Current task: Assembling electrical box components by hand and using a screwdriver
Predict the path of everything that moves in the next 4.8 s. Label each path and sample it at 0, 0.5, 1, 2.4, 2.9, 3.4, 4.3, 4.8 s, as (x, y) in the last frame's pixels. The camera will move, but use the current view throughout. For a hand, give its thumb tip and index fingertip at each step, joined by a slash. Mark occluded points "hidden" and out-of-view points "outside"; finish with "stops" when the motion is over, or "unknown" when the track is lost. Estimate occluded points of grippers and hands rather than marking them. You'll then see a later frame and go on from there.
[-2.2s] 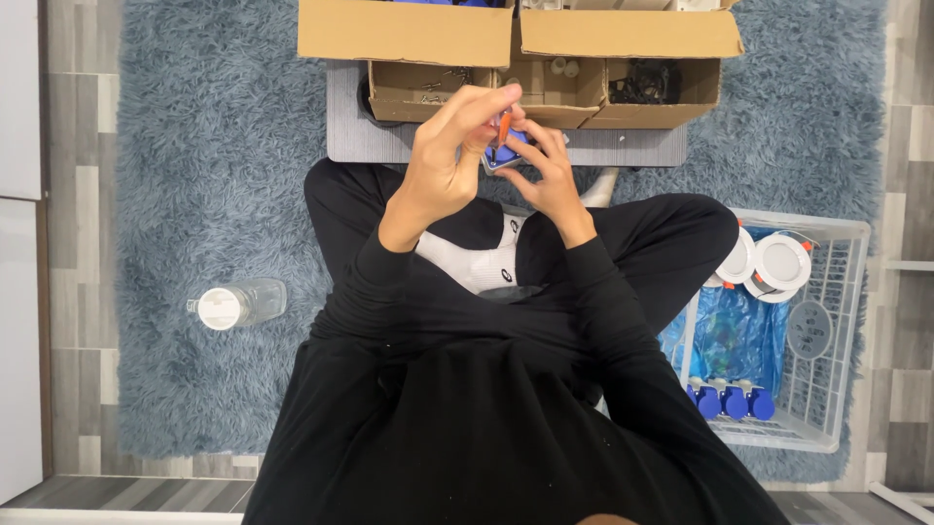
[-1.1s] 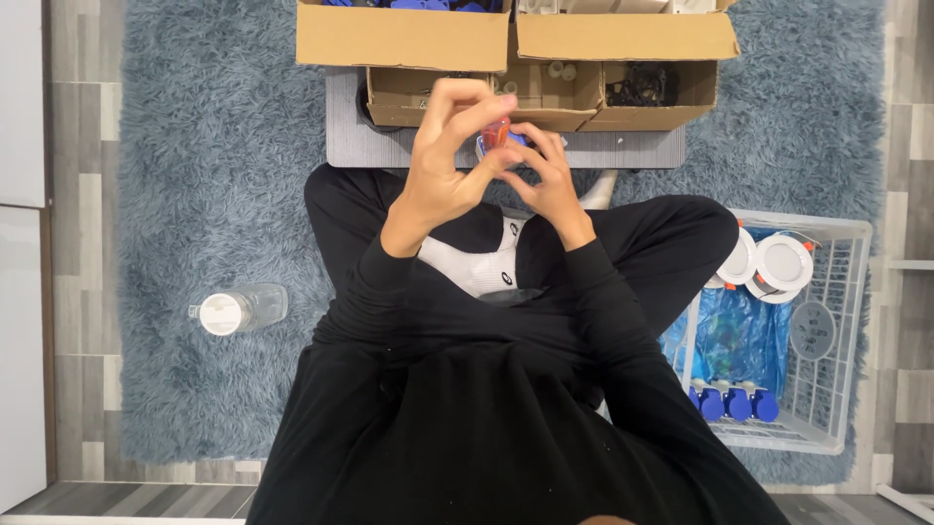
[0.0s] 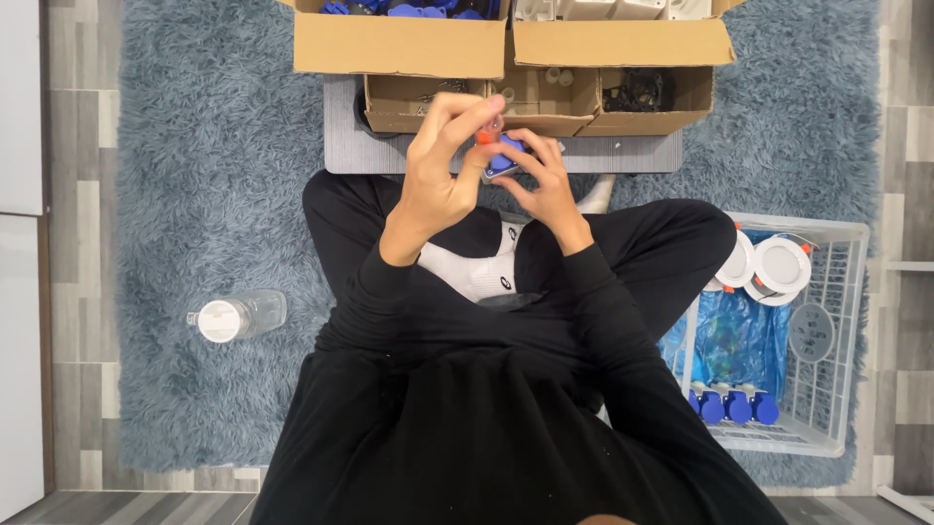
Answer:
orange-handled screwdriver: (487, 134) (486, 135) (496, 138) (490, 316) (504, 332) (492, 319) (487, 316) (484, 236)
white socket box with blue cover: (504, 157) (502, 160) (503, 158) (510, 170) (496, 123) (539, 205) (575, 274) (812, 333)
left hand: (500, 143)/(502, 104) (495, 142)/(502, 105) (489, 143)/(503, 101) (504, 334)/(524, 296) (530, 349)/(539, 330) (528, 329)/(528, 308) (507, 314)/(507, 310) (215, 242)/(215, 275)
right hand: (493, 182)/(497, 147) (492, 180)/(496, 145) (493, 182)/(497, 144) (494, 176)/(518, 162) (478, 141)/(511, 105) (521, 222)/(557, 180) (596, 261)/(574, 243) (789, 319)/(826, 310)

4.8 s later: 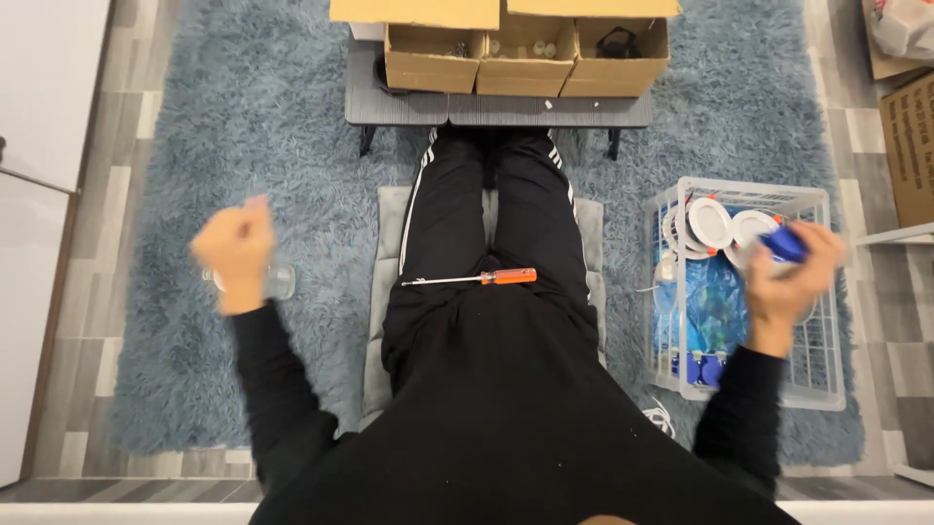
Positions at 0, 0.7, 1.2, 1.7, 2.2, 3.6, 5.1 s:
white socket box with blue cover: (781, 249) (654, 184) (640, 163) (643, 174) (635, 179) (490, 157) (487, 182)
small gray lap table: (499, 106) (499, 106) (500, 123) (497, 126) (498, 130) (489, 123) (489, 123)
left hand: (255, 204)/(251, 233) (345, 148)/(331, 140) (361, 118)/(354, 109) (353, 124)/(343, 118) (359, 121)/(343, 114) (479, 166)/(484, 139) (495, 187)/(488, 160)
right hand: (759, 243)/(786, 225) (658, 174)/(660, 154) (654, 142)/(647, 126) (645, 156)/(648, 134) (632, 162)/(634, 145) (502, 172)/(506, 132) (498, 189)/(497, 157)

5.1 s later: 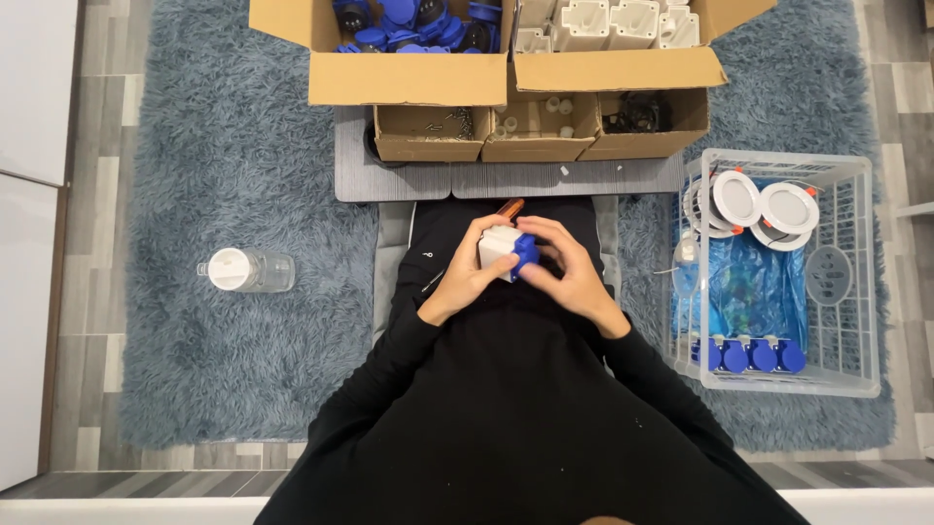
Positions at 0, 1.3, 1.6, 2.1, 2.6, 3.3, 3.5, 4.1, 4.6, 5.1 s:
orange-handled screwdriver: (504, 214) (504, 214) (504, 214) (504, 214) (504, 214) (504, 214) (504, 214) (489, 211) (559, 216) (557, 216)
white socket box with blue cover: (506, 252) (522, 251) (518, 257) (527, 254) (527, 253) (527, 262) (592, 260) (782, 333) (807, 331) (785, 326)
left hand: (515, 257)/(508, 218) (507, 272)/(507, 220) (503, 254)/(511, 229) (520, 280)/(515, 225) (519, 274)/(516, 223) (512, 260)/(521, 237) (509, 257)/(513, 230) (476, 251)/(479, 223) (498, 253)/(510, 229) (492, 262)/(506, 238)
right hand: (519, 266)/(518, 225) (527, 273)/(532, 228) (524, 282)/(529, 231) (537, 266)/(535, 225) (527, 279)/(533, 231) (525, 285)/(536, 240) (591, 278)/(601, 236) (774, 337)/(798, 319) (796, 333)/(816, 316) (780, 332)/(795, 316)

